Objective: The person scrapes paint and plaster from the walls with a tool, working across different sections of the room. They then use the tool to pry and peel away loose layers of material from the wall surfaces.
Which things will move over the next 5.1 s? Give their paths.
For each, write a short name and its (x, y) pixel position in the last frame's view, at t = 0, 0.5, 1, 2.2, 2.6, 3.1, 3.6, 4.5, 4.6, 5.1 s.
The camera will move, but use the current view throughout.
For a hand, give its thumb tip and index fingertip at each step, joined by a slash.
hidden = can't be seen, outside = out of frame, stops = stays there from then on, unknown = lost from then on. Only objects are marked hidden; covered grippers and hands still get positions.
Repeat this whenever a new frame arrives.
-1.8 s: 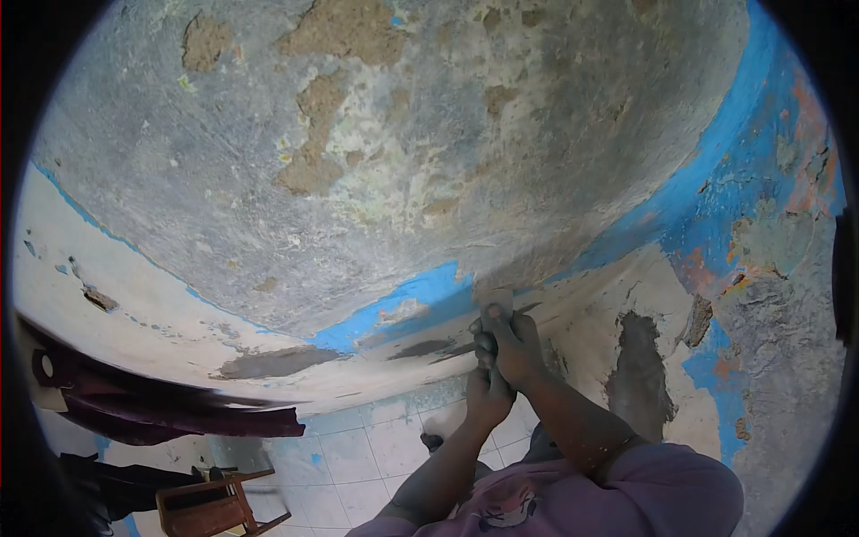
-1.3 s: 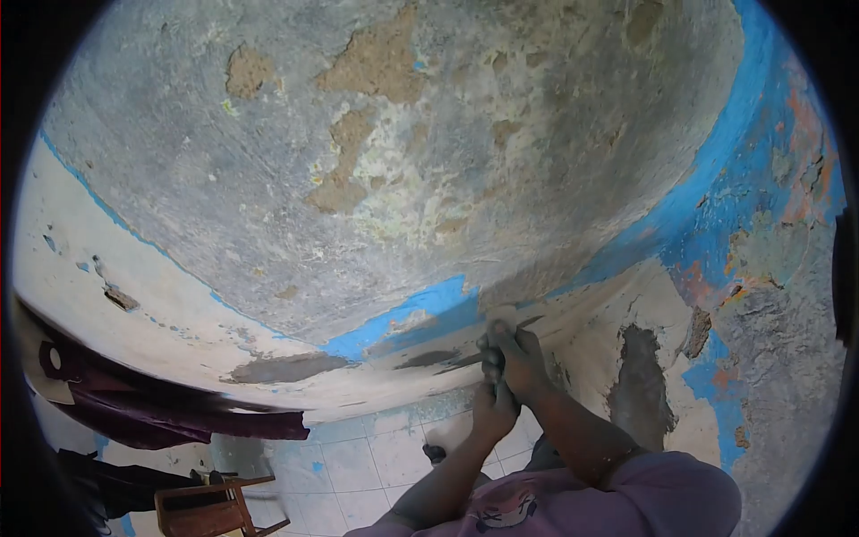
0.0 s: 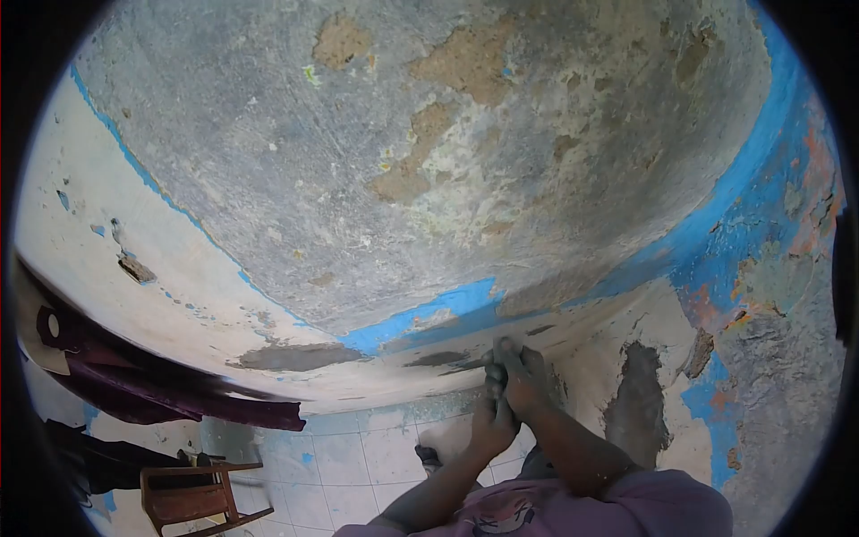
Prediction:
metal paint scraper with green handle: (505, 356) (509, 340) (505, 338) (503, 329) (505, 344) (506, 324) (505, 324) (511, 371) (511, 378) (498, 356)
left hand: (507, 390)/(516, 393) (511, 386)/(518, 395) (504, 383)/(516, 398) (502, 372)/(515, 390) (520, 397)/(516, 388) (513, 381)/(516, 381) (507, 378)/(515, 386) (507, 396)/(517, 394) (499, 400)/(512, 400) (501, 394)/(509, 408)
right hand: (506, 333)/(491, 355) (507, 325)/(491, 347) (504, 325)/(489, 349) (502, 305)/(480, 335) (508, 318)/(488, 345) (505, 307)/(486, 333) (503, 314)/(486, 338) (512, 366)/(498, 373) (514, 365)/(500, 374) (500, 337)/(485, 355)

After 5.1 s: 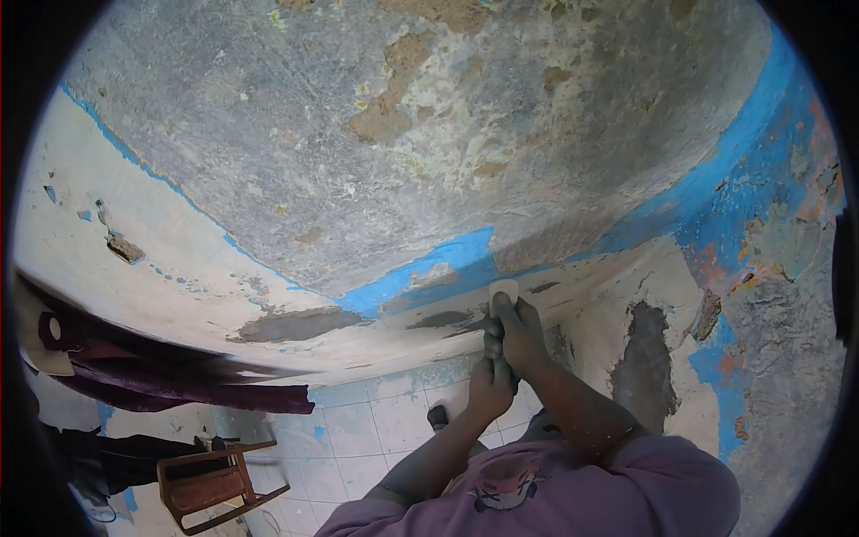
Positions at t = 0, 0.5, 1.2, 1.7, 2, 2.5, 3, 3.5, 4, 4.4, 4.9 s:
metal paint scraper with green handle: (501, 314) (504, 308) (504, 309) (499, 306) (498, 307) (498, 325) (497, 294) (496, 315) (496, 308) (495, 323) (494, 312)
left hand: (506, 354)/(514, 369) (502, 348)/(514, 366) (501, 350)/(514, 364) (500, 348)/(512, 364) (499, 340)/(513, 364) (495, 357)/(510, 368) (503, 343)/(509, 342) (496, 349)/(512, 366) (493, 346)/(511, 364) (497, 360)/(509, 379) (495, 347)/(508, 368)
right hand: (502, 293)/(488, 313) (503, 290)/(490, 310) (504, 290)/(494, 314) (498, 292)/(487, 315) (497, 292)/(489, 317) (498, 293)/(485, 316) (497, 271)/(481, 297) (496, 293)/(484, 315) (495, 287)/(482, 310) (498, 302)/(488, 322) (494, 287)/(483, 310)

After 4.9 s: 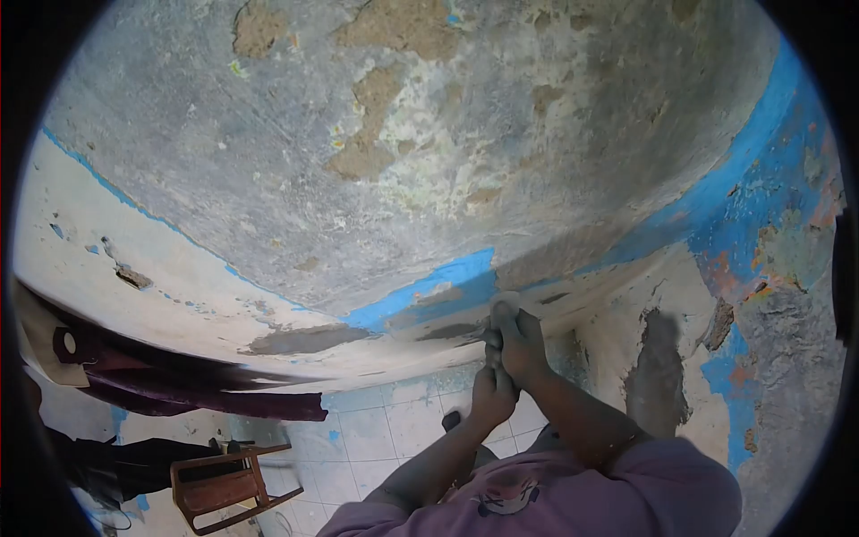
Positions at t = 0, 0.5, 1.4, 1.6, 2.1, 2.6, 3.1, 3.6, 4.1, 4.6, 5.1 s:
metal paint scraper with green handle: (502, 326) (500, 329) (502, 335) (505, 335) (499, 309) (515, 320) (528, 354) (522, 326) (515, 312) (513, 322) (512, 326)
left hand: (503, 360)/(516, 381) (500, 361)/(512, 377) (505, 360)/(518, 381) (509, 367)/(521, 387) (500, 353)/(512, 373) (511, 357)/(522, 343) (495, 390)/(514, 360) (523, 325)/(541, 335) (510, 314)/(529, 321) (511, 322)/(529, 330) (512, 327)/(529, 339)
right hand: (501, 302)/(490, 325) (501, 309)/(490, 334) (500, 311)/(491, 332) (506, 311)/(493, 335) (497, 290)/(484, 316) (515, 314)/(499, 318) (516, 383)/(517, 353) (527, 346)/(508, 345) (521, 338)/(507, 333) (516, 339)/(504, 335) (515, 350)/(503, 343)

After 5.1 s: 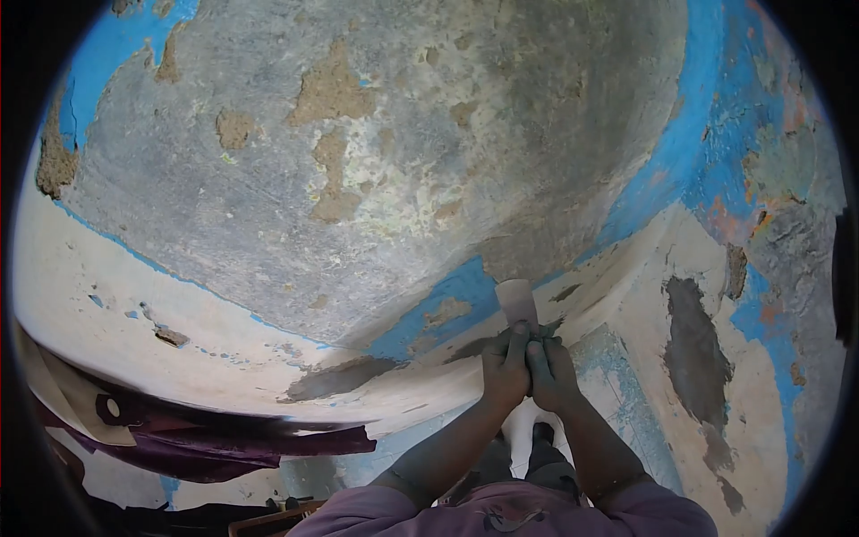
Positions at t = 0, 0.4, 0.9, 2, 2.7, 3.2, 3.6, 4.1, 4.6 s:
metal paint scraper with green handle: (523, 326) (521, 322) (538, 340) (488, 342) (495, 342) (499, 338) (489, 352) (497, 346) (500, 344)
left hand: (523, 327)/(544, 335) (520, 320)/(540, 326) (517, 355)/(518, 333) (444, 374)/(480, 351) (471, 374)/(488, 351) (492, 373)/(507, 354) (459, 396)/(493, 362) (480, 369)/(503, 345) (478, 388)/(496, 356)
right hand: (532, 348)/(520, 344) (533, 340)/(520, 337) (542, 363)/(537, 333) (486, 349)/(512, 321) (492, 354)/(511, 322) (495, 351)/(515, 321) (492, 358)/(505, 330) (494, 355)/(505, 326) (498, 354)/(511, 321)

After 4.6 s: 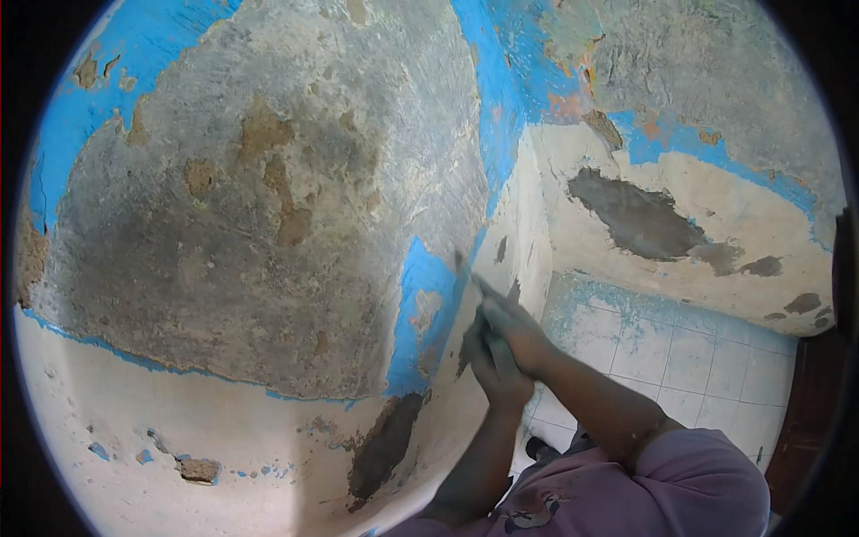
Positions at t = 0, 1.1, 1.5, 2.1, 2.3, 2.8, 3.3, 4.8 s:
metal paint scraper with green handle: (482, 299) (477, 295) (477, 298) (508, 271) (526, 294) (489, 276) (486, 261) (507, 283)
left hand: (496, 340)/(488, 314) (489, 338)/(488, 313) (489, 326)/(486, 309) (518, 302)/(505, 296) (553, 318)/(561, 320) (509, 297)/(529, 294) (510, 270)/(520, 271) (552, 299)/(520, 300)
right hand: (487, 304)/(476, 282) (481, 309)/(478, 274) (479, 304)/(477, 266) (511, 272)/(490, 271) (521, 274)/(499, 283) (467, 256)/(472, 279) (470, 248)/(475, 269) (518, 293)/(501, 295)

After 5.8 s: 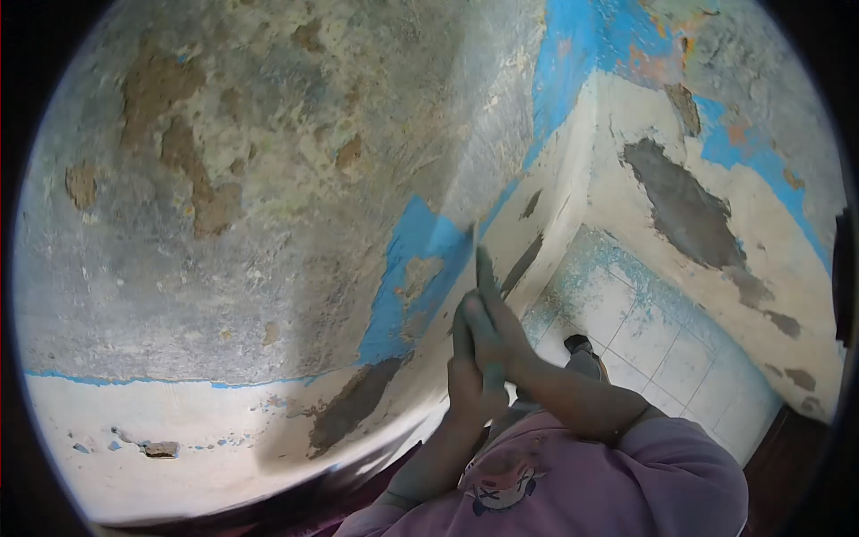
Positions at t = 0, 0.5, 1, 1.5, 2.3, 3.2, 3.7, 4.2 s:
metal paint scraper with green handle: (476, 285) (477, 297) (478, 290) (483, 279) (488, 279) (484, 277) (489, 259) (485, 256)
left hand: (494, 364)/(463, 300) (518, 377)/(472, 311) (516, 371)/(473, 306) (528, 363)/(480, 299) (533, 357)/(482, 299) (536, 347)/(488, 291) (521, 334)/(489, 287) (514, 342)/(485, 289)
right hand: (470, 302)/(485, 250) (476, 306)/(484, 258) (476, 302)/(482, 257) (482, 299)/(482, 262) (484, 292)/(486, 253) (486, 285)/(489, 239) (484, 267)/(496, 227) (480, 265)/(496, 220)

